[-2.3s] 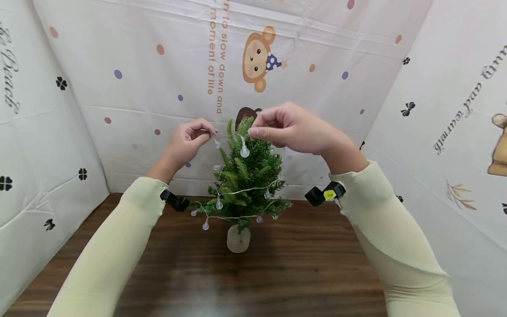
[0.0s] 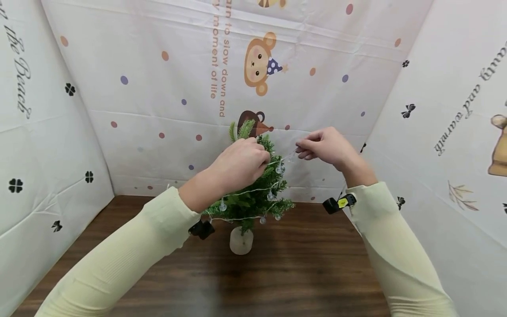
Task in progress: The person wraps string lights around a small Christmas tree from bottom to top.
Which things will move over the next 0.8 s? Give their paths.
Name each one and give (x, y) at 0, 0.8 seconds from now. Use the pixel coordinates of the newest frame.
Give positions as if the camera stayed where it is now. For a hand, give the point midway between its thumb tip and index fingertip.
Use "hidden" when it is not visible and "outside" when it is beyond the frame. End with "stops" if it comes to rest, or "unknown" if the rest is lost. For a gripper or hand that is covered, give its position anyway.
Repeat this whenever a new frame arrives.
right hand: (298, 145) (281, 129)

